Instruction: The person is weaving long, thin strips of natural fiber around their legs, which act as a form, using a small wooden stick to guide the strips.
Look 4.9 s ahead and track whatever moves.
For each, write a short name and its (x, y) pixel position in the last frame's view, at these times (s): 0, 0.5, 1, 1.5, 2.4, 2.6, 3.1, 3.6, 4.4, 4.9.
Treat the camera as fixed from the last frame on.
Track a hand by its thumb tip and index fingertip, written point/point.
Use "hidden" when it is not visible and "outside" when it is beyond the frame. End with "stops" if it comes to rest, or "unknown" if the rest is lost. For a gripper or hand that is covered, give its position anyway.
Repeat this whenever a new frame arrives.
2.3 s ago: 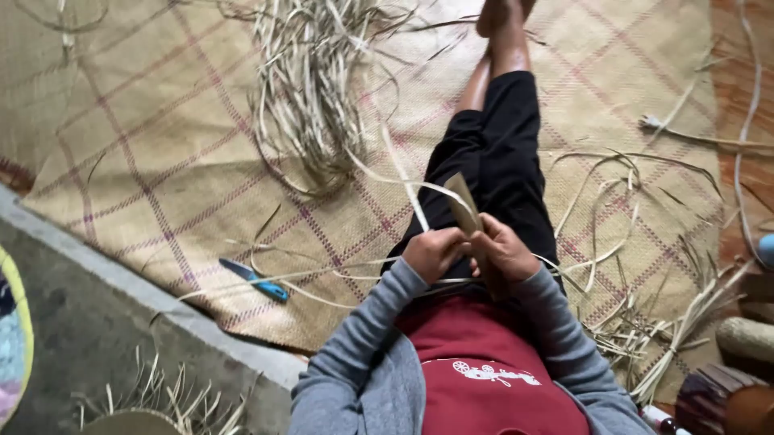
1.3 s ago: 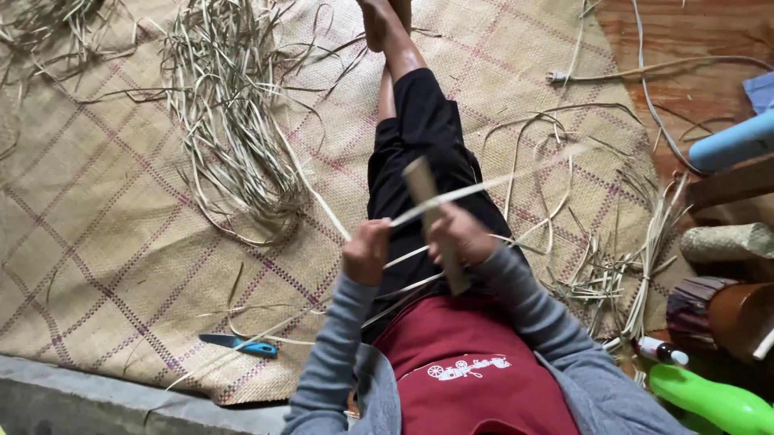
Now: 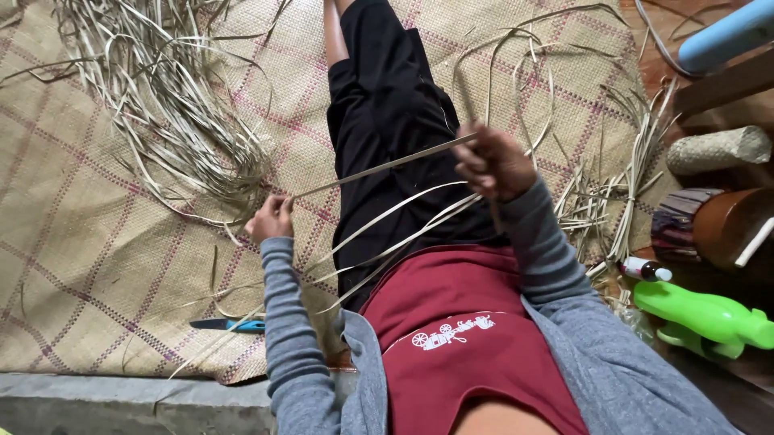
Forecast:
flat wooden stick: (478, 151) (399, 187) (556, 90) (388, 192) (451, 164) (425, 160) (389, 184) (460, 157) (415, 174) (506, 115)
long pale fiber strip: (369, 173) (389, 192) (345, 179) (388, 192) (352, 180) (374, 179) (381, 201) (370, 185) (380, 180) (373, 156)
left hand: (291, 198)/(289, 201) (388, 194)/(386, 197) (303, 207)/(303, 213) (382, 200)/(380, 205) (265, 204)/(257, 206) (345, 208)/(338, 202) (380, 204)/(388, 203) (311, 203)/(312, 205) (368, 176)/(367, 175) (251, 221)/(247, 216)
right hand: (476, 120)/(475, 144) (396, 178)/(399, 187) (587, 60)/(553, 80) (384, 186)/(384, 196) (459, 136)/(453, 169) (428, 144)/(425, 169) (393, 188)/(395, 199) (461, 133)/(455, 160) (409, 156)/(409, 168) (551, 73)/(510, 86)

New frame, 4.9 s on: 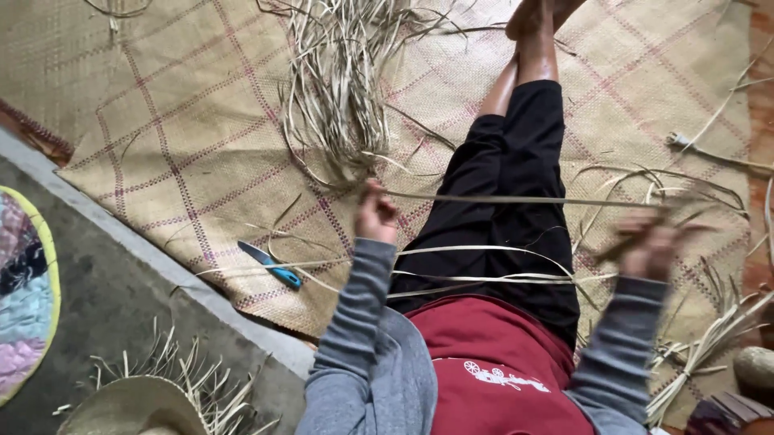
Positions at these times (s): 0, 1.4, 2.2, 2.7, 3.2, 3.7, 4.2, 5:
flat wooden stick: (641, 236) (728, 290) (526, 213) (608, 243) (711, 294) (667, 281) (602, 234) (547, 229)
long pale fiber strip: (508, 199) (544, 210) (508, 230) (493, 212) (502, 208) (441, 214) (445, 247) (442, 238)
left hand: (371, 187)/(370, 182) (320, 167)/(323, 163) (498, 245)/(503, 241) (425, 192)/(426, 194) (320, 162)/(319, 158) (349, 218)/(357, 216) (387, 245)/(387, 243) (211, 244)/(152, 268)
right hand: (708, 226)/(660, 215) outside (510, 228)/(512, 234) (630, 229)/(603, 242) (725, 260)/(735, 259) (706, 265)/(688, 264) (615, 223)/(621, 205) (555, 217)/(539, 205)

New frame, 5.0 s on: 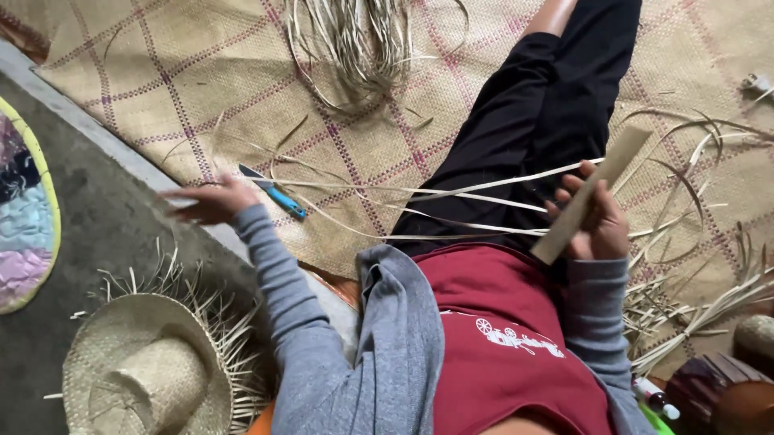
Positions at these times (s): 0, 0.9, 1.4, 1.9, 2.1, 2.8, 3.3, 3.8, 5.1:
flat wooden stick: (591, 195) (558, 187) (590, 191) (644, 199) (641, 199) (568, 203) (539, 202) (645, 216) (614, 197)
long pale fiber strip: hidden hidden hidden hidden (300, 10) (479, 40) (581, 147) (541, 175) (611, 193)
left hand: (217, 171)/(156, 193) (459, 127)/(456, 136) (468, 123)/(468, 129) outside (315, 37)/(310, 19) (484, 69)/(475, 62) (537, 210)/(526, 214) (447, 142)/(448, 146) (526, 178)/(526, 177)
right hand: (606, 183)/(589, 166) (551, 191)/(559, 168) (586, 192)/(589, 173) (665, 190)/(645, 178) (664, 188)/(643, 175) (578, 200)/(569, 183) (543, 200)/(528, 200) (678, 201)/(639, 215) (590, 249)/(591, 205)

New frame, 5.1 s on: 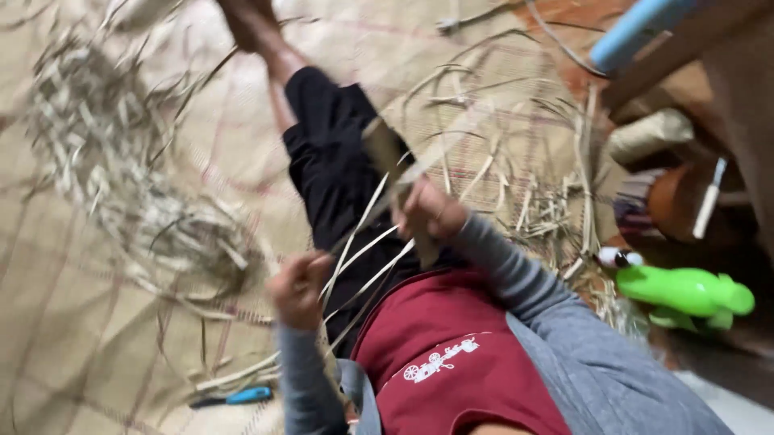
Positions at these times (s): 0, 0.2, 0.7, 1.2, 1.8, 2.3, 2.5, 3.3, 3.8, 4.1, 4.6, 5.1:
flat wooden stick: (400, 191) (365, 237) (444, 149) (368, 241) (407, 208) (369, 252) (370, 250) (415, 203) (381, 249) (434, 190) (391, 221) (384, 243)
long pale fiber strip: (387, 199) (370, 233) (359, 215) (363, 234) (339, 245) (347, 263) (356, 257) (344, 222) (373, 242) (368, 228) (375, 245) (394, 237)
left hand: (323, 259)/(324, 257) (358, 249)/(360, 252) (302, 269)/(306, 276) (353, 249)/(355, 251) (270, 292)/(275, 281) (342, 273)/(340, 259) (363, 262)/(360, 263) (274, 296)/(266, 284) (365, 259)/(363, 260) (300, 276)/(294, 280) (366, 266)/(362, 265) (371, 262)/(369, 263)
right hand: (425, 233)/(398, 207) (364, 245)/(364, 248) (453, 125)/(443, 149) (359, 239)/(368, 246) (407, 189)/(411, 210) (362, 250)/(375, 262) (363, 248)/(376, 259) (410, 191)/(417, 204) (374, 247)/(385, 256) (436, 168)/(433, 191) (389, 232)/(399, 245) (387, 260)/(382, 243)

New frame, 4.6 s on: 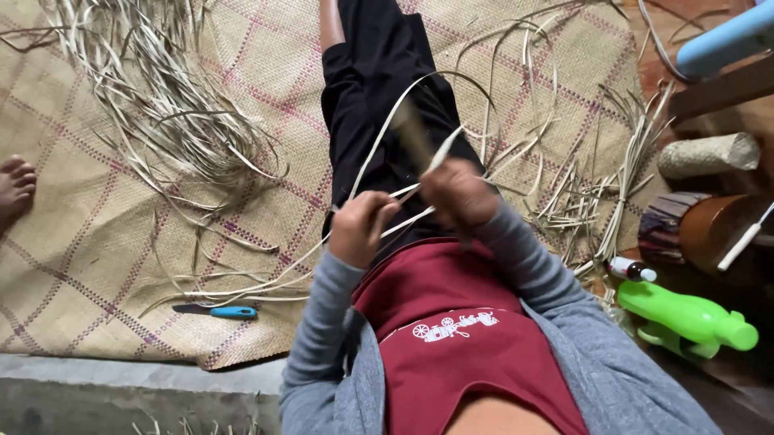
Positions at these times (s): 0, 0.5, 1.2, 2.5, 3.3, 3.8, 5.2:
flat wooden stick: (433, 169) (415, 190) (417, 182) (542, 100) (566, 114) (444, 155) (396, 185)
long pale fiber strip: (411, 188) (414, 202) (345, 234) (227, 257) (323, 181) stops
long pale fiber strip: hidden hidden hidden hidden hidden (244, 182) (357, 142)
left hand: (396, 207)/(392, 206) (405, 205)/(402, 205) (380, 210)/(379, 213) (117, 310)/(112, 313) (194, 233)/(191, 221) (284, 172)/(292, 173) (373, 200)/(374, 202)
right hand: (427, 180)/(433, 196) (414, 208)/(412, 190) (423, 198)/(417, 186) (550, 87)/(532, 106) (574, 82)/(563, 72) (438, 147)/(435, 145) (399, 182)/(400, 191)

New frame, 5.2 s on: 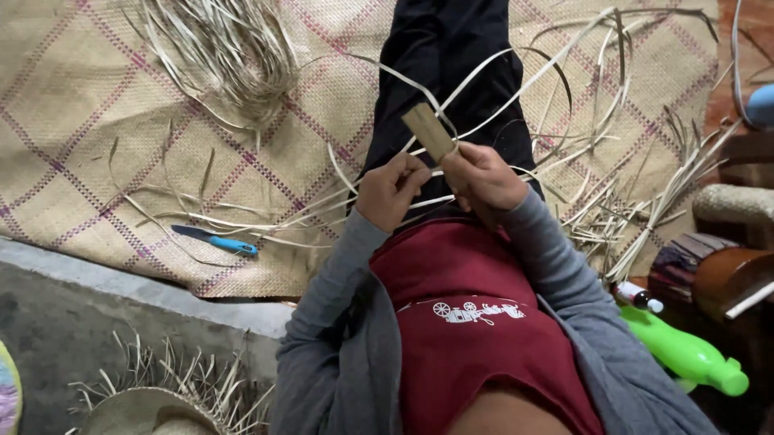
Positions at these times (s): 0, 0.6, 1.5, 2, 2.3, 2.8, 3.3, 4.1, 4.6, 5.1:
flat wooden stick: (447, 161) (613, 120) (545, 115) (615, 96) (454, 140) (496, 147) (462, 167) (545, 159) (661, 120) (615, 135)
long pale fiber strip: (423, 103) (456, 107) (453, 126) (483, 110) (449, 133) (427, 148) (408, 174) (419, 153) (399, 115) (444, 133)
left hand: (424, 170)/(425, 174) (313, 151)/(315, 153) (366, 144)/(370, 142) (353, 150)/(351, 145) (421, 158)/(420, 157) (340, 155)/(339, 156) (316, 138)/(309, 120) (307, 151)/(301, 157) (358, 159)/(357, 159) (460, 164)/(431, 116)
right hand: (451, 159)/(450, 168) (664, 90)/(619, 80) (555, 93)/(548, 109) (640, 75)/(611, 89) (451, 145)/(459, 140) (493, 132)/(486, 146) (458, 162)/(457, 178) (557, 138)/(535, 160) (717, 94)/(688, 89) (648, 105)/(640, 110)

